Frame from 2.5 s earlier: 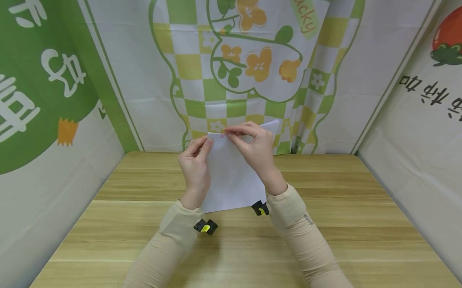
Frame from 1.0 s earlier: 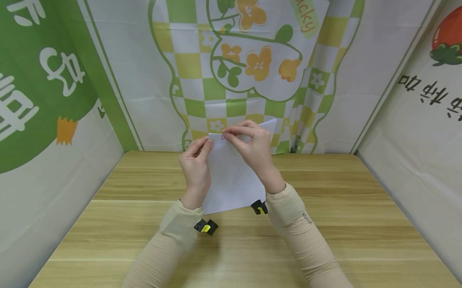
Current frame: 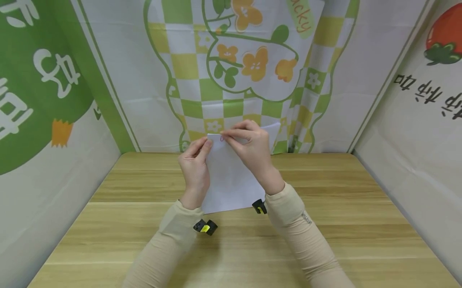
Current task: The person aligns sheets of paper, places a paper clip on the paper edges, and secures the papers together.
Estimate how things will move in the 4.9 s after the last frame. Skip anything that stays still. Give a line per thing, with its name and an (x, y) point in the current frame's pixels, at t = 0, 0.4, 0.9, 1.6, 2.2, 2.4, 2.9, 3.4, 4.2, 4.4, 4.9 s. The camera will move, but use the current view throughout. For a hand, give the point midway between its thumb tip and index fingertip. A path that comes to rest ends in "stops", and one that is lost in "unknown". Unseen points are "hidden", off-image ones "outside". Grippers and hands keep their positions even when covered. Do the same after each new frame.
pink paper clip: (222, 138) (223, 137) (222, 137) (222, 137) (219, 136) (219, 136) (219, 136) (218, 134) (215, 130) stops
right hand: (217, 136) (218, 135) (221, 134) (235, 131) (258, 125) (263, 126) (270, 131) (269, 140) (263, 155) stops

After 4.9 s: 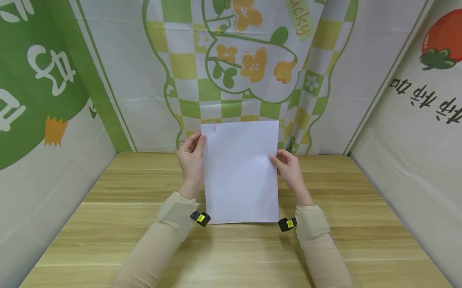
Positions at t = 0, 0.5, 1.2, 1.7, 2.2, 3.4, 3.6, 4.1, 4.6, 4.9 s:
stack of white paper sheets: (241, 172) (242, 177) (242, 182) (243, 185) (244, 187) (244, 190) (245, 191) (245, 193) stops
pink paper clip: (214, 127) (218, 131) (219, 136) (221, 140) (223, 144) (224, 149) (225, 151) (226, 154) (226, 157) (226, 159)
left hand: (199, 134) (203, 138) (204, 143) (206, 148) (208, 151) (211, 157) (212, 157) (213, 159) stops
right hand: (263, 156) (264, 161) (263, 165) (264, 168) (264, 170) (262, 174) stops

